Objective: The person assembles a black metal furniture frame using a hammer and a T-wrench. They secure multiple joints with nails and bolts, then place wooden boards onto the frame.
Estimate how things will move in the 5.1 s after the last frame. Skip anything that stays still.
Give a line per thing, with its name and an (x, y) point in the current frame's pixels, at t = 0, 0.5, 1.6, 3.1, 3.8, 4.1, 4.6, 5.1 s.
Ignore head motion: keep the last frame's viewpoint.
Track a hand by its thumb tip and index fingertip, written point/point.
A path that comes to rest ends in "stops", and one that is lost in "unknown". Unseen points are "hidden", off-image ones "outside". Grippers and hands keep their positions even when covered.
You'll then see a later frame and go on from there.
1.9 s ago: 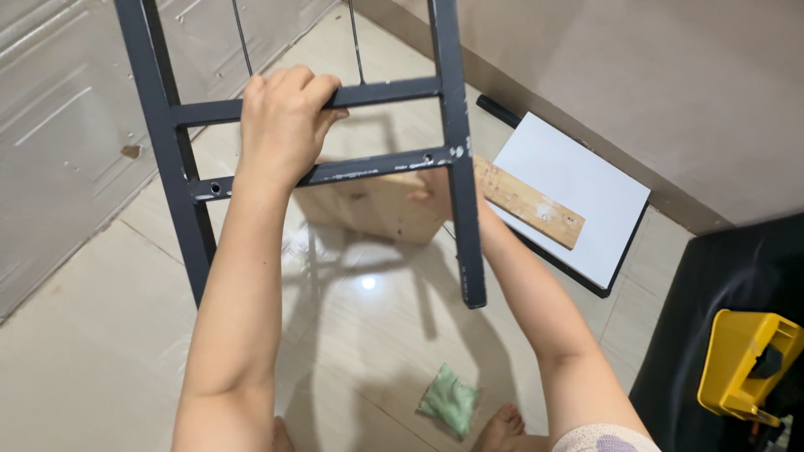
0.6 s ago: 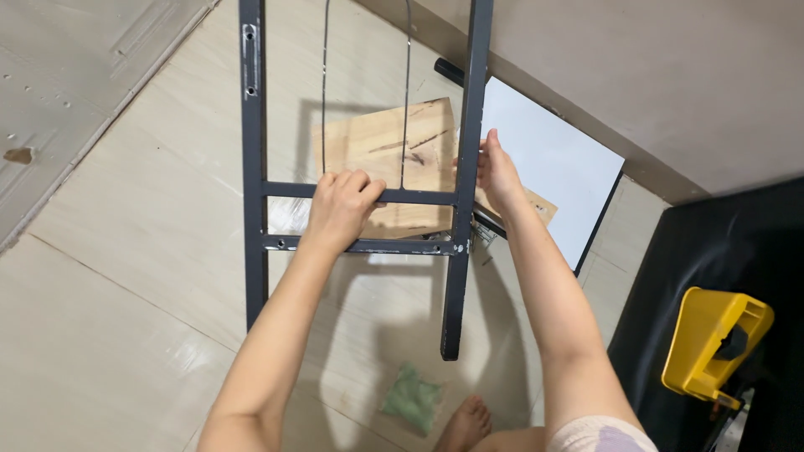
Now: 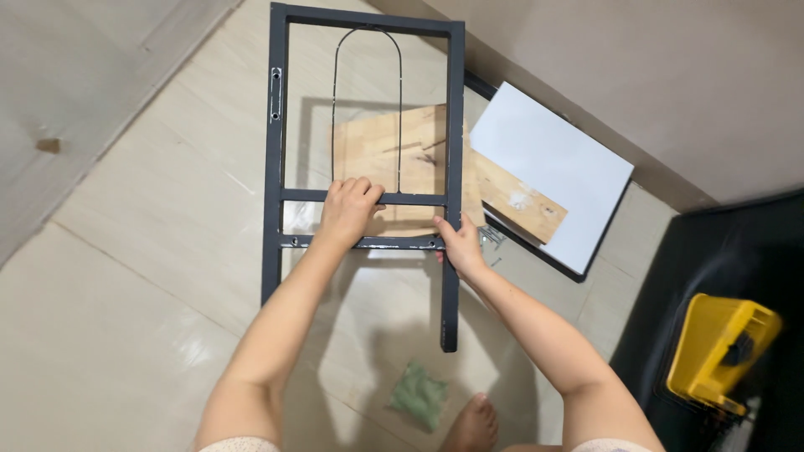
black metal side frame with wire loop: (364, 169) (284, 149) (194, 159) (180, 155) stops
square varnished wooden board: (407, 169) (407, 169) (407, 169) (406, 152) (350, 132) (378, 167) (337, 228) (337, 233)
left hand: (381, 207)/(381, 192) (338, 275)/(318, 254) (234, 282)/(222, 271) (369, 233)/(377, 194) (301, 174)/(298, 164) (313, 194)/(317, 187) (266, 244)/(274, 255) (266, 261)/(274, 270)
right hand: (436, 219)/(441, 220) (349, 205)/(357, 206) (270, 229)/(267, 220) (475, 195)/(483, 189) (447, 204)/(453, 192) (472, 216)/(463, 215) (417, 245)/(415, 248) (410, 252)/(409, 247)

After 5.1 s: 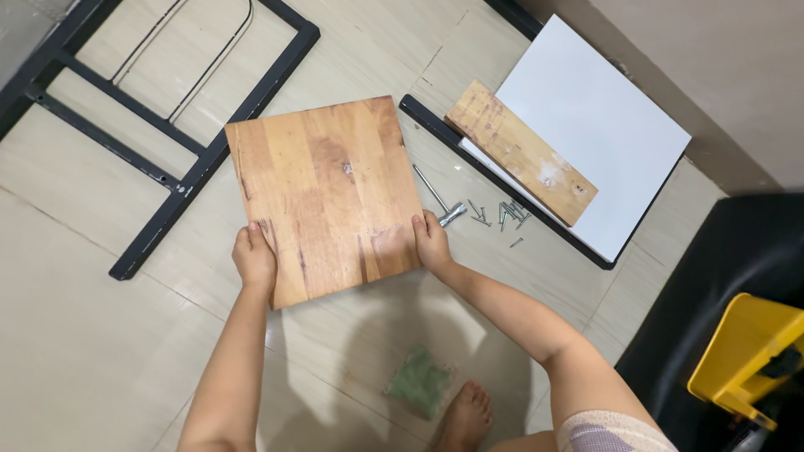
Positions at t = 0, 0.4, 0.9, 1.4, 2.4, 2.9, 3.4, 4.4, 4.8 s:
square varnished wooden board: (329, 198) (327, 201) (330, 206) (317, 212) (325, 202) (379, 47) outside outside outside
narrow wooden plank: (521, 153) (521, 153) (477, 138) (319, 200) (308, 198) (379, 28) outside outside outside
left hand: (252, 224)/(264, 233) (250, 225)/(260, 232) (262, 235)/(270, 240) (266, 234)/(275, 240) (254, 232)/(268, 234) (255, 115)/(282, 102) (343, 191)/(309, 139) (338, 173)/(304, 130) (438, 131)/(417, 99)
right hand: (414, 218)/(413, 211) (426, 229)/(424, 213) (519, 200)/(539, 140) (398, 228)/(387, 206) (419, 231)/(416, 207) (446, 150)/(453, 125) (405, 83)/(425, 68) (565, 149)/(582, 132) (579, 202)/(584, 192)

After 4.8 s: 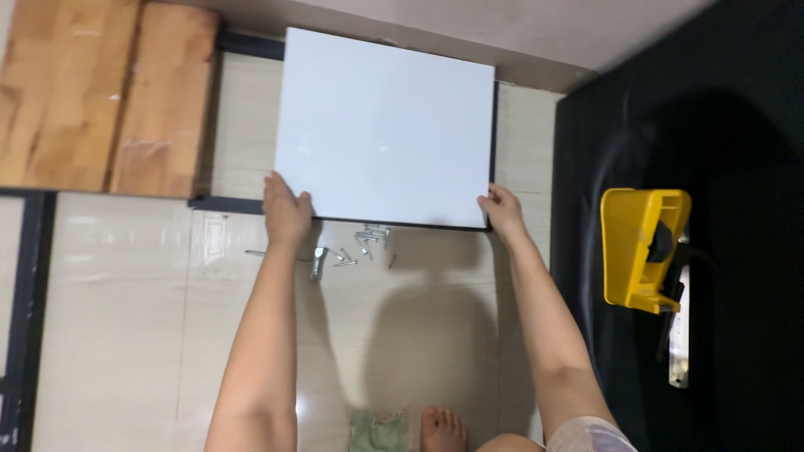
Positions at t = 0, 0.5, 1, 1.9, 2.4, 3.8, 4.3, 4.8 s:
white-topped board with bare wood underside: (387, 132) (405, 141) (400, 139) outside (146, 383) (224, 311) (223, 305) (225, 305)
metal T-wrench: (309, 260) (309, 260) (309, 260) (309, 260) (309, 260) (309, 260) (309, 260) (305, 232)
left hand: (306, 194)/(270, 172) (286, 172)/(268, 169) (287, 159)/(284, 182) outside outside (192, 403)/(150, 370) (179, 396)/(140, 370) (179, 396)/(142, 370)
right hand: (477, 195)/(480, 182) (493, 204)/(488, 196) (507, 169)/(492, 173) (342, 115)/(265, 107) (325, 238)/(298, 233) (318, 239)/(321, 226) (320, 238)/(330, 216) (341, 235)/(336, 219)

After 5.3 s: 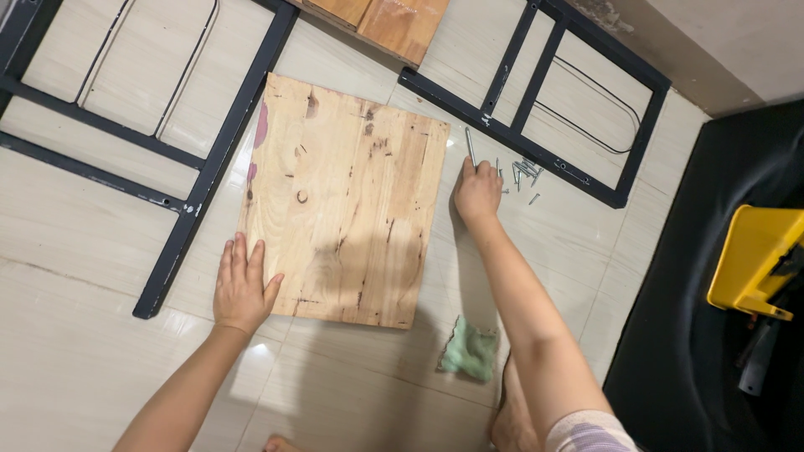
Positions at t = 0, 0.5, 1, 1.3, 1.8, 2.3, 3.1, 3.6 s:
black metal side frame with wire loop: (546, 83) (546, 83) (546, 83) (546, 83) (546, 83) (546, 83) (531, 78) (538, 73)
square varnished wooden board: (387, 19) (387, 19) (387, 19) (387, 19) (387, 19) (387, 19) outside outside
narrow wooden plank: (339, 10) (339, 10) (339, 10) (339, 10) (339, 10) (339, 10) outside outside
white-topped board with bare wood underside: (343, 203) (351, 207) (356, 228) (342, 213) (357, 206) (312, 227) stops
metal T-wrench: (474, 161) (464, 178) stops
left hand: (281, 276)/(259, 242) (290, 280)/(256, 248) (337, 316)/(302, 285) (350, 319)/(317, 288) (360, 319)/(344, 291) (408, 157)/(391, 133) (286, 54)/(289, 76) (308, 62)/(281, 69)
right hand: (466, 173)/(467, 157) (423, 216)/(446, 181) (415, 204)/(434, 162) (409, 180)/(421, 141) (596, 177)/(603, 144) (570, 174)/(594, 171) (628, 185)/(635, 177) (683, 168)/(672, 162)

